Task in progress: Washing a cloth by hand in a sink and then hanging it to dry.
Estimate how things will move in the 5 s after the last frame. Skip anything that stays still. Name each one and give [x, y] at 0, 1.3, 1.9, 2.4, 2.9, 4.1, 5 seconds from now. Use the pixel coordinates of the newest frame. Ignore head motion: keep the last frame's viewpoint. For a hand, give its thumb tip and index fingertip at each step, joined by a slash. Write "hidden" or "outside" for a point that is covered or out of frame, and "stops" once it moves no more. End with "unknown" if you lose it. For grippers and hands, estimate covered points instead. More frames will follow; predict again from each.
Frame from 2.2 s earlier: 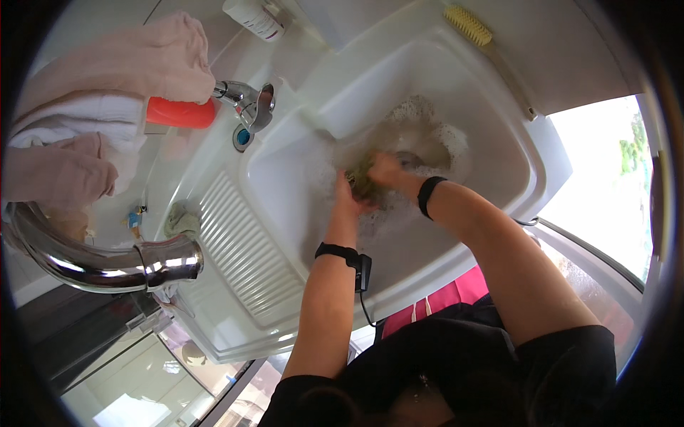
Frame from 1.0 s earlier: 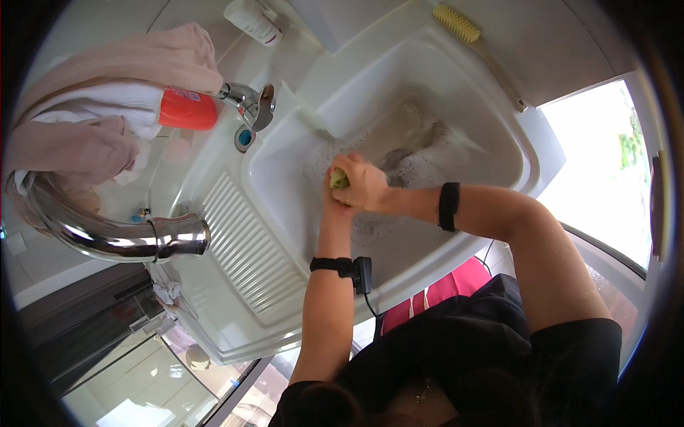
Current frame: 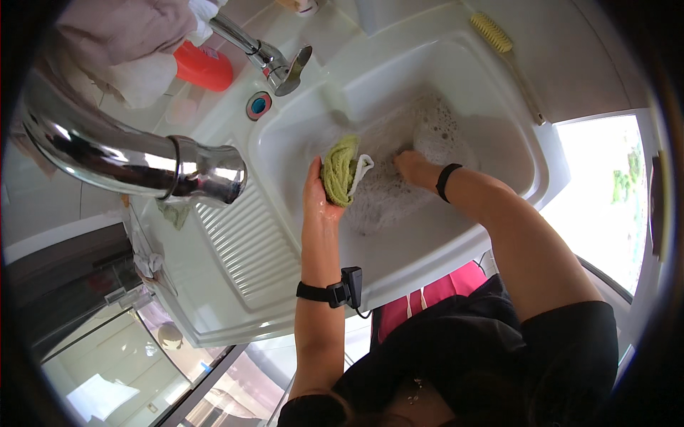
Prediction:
yellow-green cloth: [342, 171] [358, 177] [364, 174] [365, 174] [356, 181] [341, 152] [339, 147]
round metal drain stopper: [404, 156] [416, 77] [419, 81] [422, 93] [415, 115] [429, 124] [429, 124]
chrome faucet lever: [299, 64] [299, 64] [299, 64] [299, 64] [299, 64] [316, 64] [325, 72]
left hand: [316, 155]/[335, 149] [338, 155]/[352, 154] [346, 152]/[352, 153] [352, 152]/[359, 153] [348, 162]/[352, 162] [318, 151]/[322, 138] [314, 145]/[319, 136]
right hand: [407, 172]/[403, 163] [424, 75]/[424, 73] [425, 78]/[423, 78] [427, 84]/[424, 84] [420, 116]/[413, 103] [311, 50]/[311, 57] [332, 67]/[330, 62]

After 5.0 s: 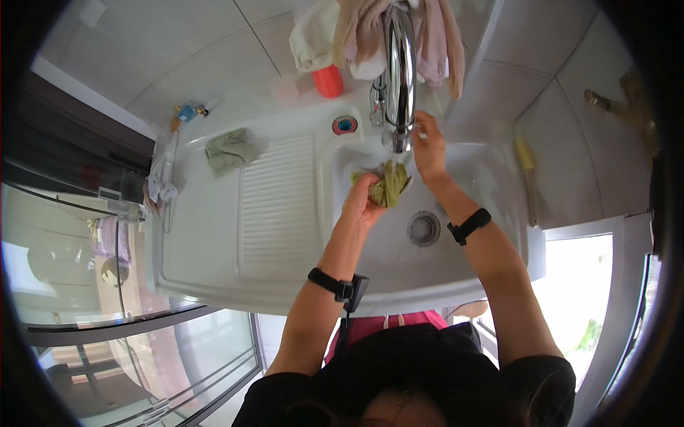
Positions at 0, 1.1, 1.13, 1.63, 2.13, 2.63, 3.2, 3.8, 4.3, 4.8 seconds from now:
yellow-green cloth: [389, 184] [385, 189] [380, 193] [386, 199] [379, 185] [373, 195] [381, 196] [394, 188] [380, 188] [375, 192]
chrome faucet lever: [418, 129] [405, 122] stops
left hand: [374, 173]/[378, 170] [368, 175]/[380, 177] [361, 173]/[374, 175] [370, 172]/[381, 174] [377, 179]/[391, 175] [359, 170]/[380, 177] [370, 174]/[374, 171] [364, 167]/[375, 167] [369, 179]/[384, 171] [359, 176]/[380, 172]
right hand: [415, 128]/[414, 124] [384, 177]/[390, 165] [384, 184]/[389, 172] [388, 166]/[393, 166] [386, 165]/[395, 157] [371, 199]/[375, 190] [390, 167]/[392, 163] [402, 185]/[404, 168] [378, 180]/[382, 164] [377, 195]/[381, 183]

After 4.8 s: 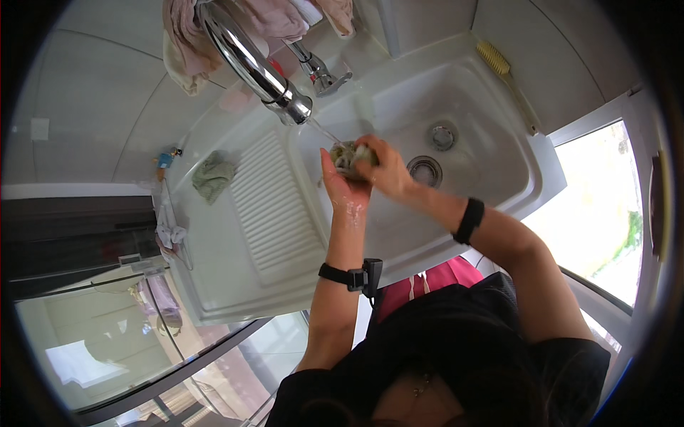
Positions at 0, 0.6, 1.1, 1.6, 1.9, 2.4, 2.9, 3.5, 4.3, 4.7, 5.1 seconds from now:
yellow-green cloth: [352, 159] [351, 152] [342, 167] [361, 168] [355, 156] [365, 157] [347, 170] [374, 160] [338, 159] [349, 157] [352, 161]
left hand: [330, 150]/[350, 138] [334, 143]/[345, 128] [328, 144]/[346, 146] [338, 146]/[351, 143] [317, 135]/[331, 127] [328, 140]/[329, 135] [312, 149]/[329, 136] [336, 192]/[326, 169] [322, 147]/[343, 144] [330, 140]/[348, 133] [348, 152]/[358, 140]
right hand: [352, 163]/[353, 148] [357, 149]/[363, 129] [340, 159]/[346, 153] [346, 134]/[350, 137] [365, 136]/[364, 132] [377, 118]/[378, 128] [370, 156]/[375, 146] [391, 104]/[390, 89] [328, 154]/[336, 146] [346, 137]/[348, 132] [334, 168]/[339, 149]

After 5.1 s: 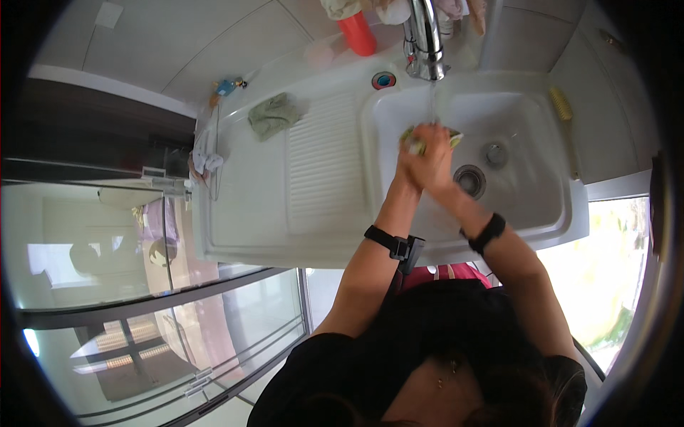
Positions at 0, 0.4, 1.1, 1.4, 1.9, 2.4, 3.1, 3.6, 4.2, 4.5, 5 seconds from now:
yellow-green cloth: [421, 143] [412, 138] [415, 133] [421, 130] [424, 135] [428, 135] [413, 154] [420, 135] [431, 136] [429, 133] [450, 127]
left hand: [417, 135]/[430, 128] [404, 127]/[419, 123] [408, 117]/[417, 121] [391, 106]/[404, 114] [414, 121]/[425, 115] [422, 117]/[430, 119] [398, 118]/[410, 118] [408, 115]/[409, 110] [406, 108]/[406, 103] [402, 122]/[409, 109] [384, 136]/[393, 126]
right hand: [407, 143]/[416, 127] [408, 136]/[414, 123] [418, 117]/[422, 121] [447, 97]/[441, 102] [422, 108]/[430, 102] [426, 113]/[432, 113] [415, 117]/[414, 123] [439, 142]/[427, 141] [460, 113]/[466, 122] [469, 108]/[474, 113] [504, 82]/[501, 87]

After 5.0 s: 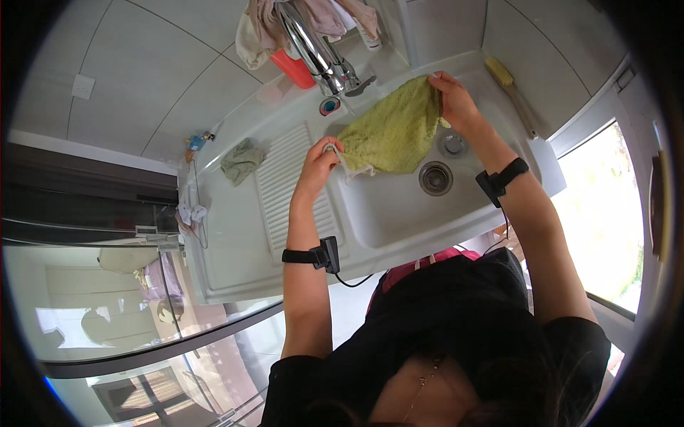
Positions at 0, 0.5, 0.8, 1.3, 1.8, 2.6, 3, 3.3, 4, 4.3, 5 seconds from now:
yellow-green cloth: [392, 130] [400, 131] [381, 149] [395, 140] [353, 161] [363, 155] [359, 155] [384, 144] [380, 156] [389, 161] [387, 168]
round metal drain stopper: [453, 143] [453, 143] [453, 143] [453, 143] [453, 143] [453, 143] [453, 143] [453, 143] [452, 148] [465, 183] [435, 181]
left hand: [335, 156]/[341, 145] [353, 162]/[350, 143] [340, 143]/[347, 139] [370, 174]/[362, 160] [339, 143]/[360, 142] [355, 137]/[374, 138] [358, 139]/[371, 138] [358, 130]/[367, 130] [360, 142]/[369, 141] [366, 146]/[378, 144] [368, 154]/[379, 151]
right hand: [432, 73]/[431, 78] [434, 69]/[434, 72] [424, 122]/[423, 105] [409, 101]/[400, 108] [344, 163]/[348, 150] [362, 149]/[366, 140] [361, 140]/[365, 141] [397, 112]/[399, 124] [454, 152]/[453, 144] [465, 181]/[469, 178] [437, 178]/[434, 176]

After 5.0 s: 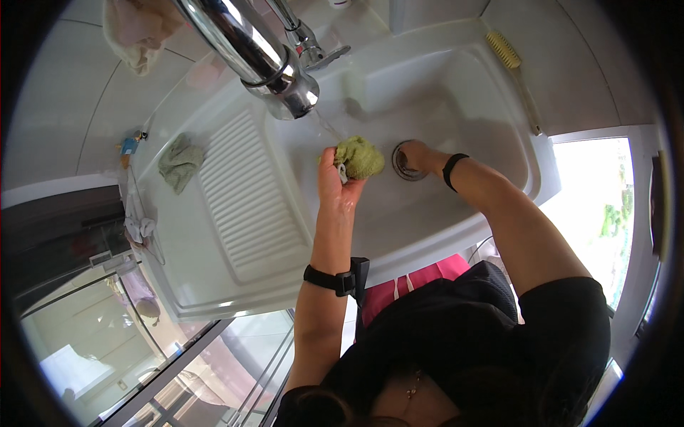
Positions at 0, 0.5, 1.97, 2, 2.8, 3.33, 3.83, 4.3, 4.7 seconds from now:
yellow-green cloth: [358, 159] [358, 158] [325, 144] [330, 133] [343, 151] [340, 134] [341, 118] [326, 146] [339, 146]
round metal drain stopper: [408, 160] [408, 161] [420, 174] stops
left hand: [333, 143]/[346, 138] [331, 142]/[344, 137] [327, 126]/[349, 117] [325, 124]/[347, 116] [321, 121]/[340, 120] [325, 130]/[346, 119] [328, 114]/[345, 104] [310, 123]/[335, 121] [327, 120]/[343, 109]
right hand: [410, 155]/[406, 152] [409, 159]/[404, 154] [327, 141]/[335, 121] [323, 141]/[330, 120] [336, 153]/[342, 142] [322, 136]/[324, 111] [329, 121]/[342, 91] [317, 145]/[329, 140] [340, 134]/[343, 112]

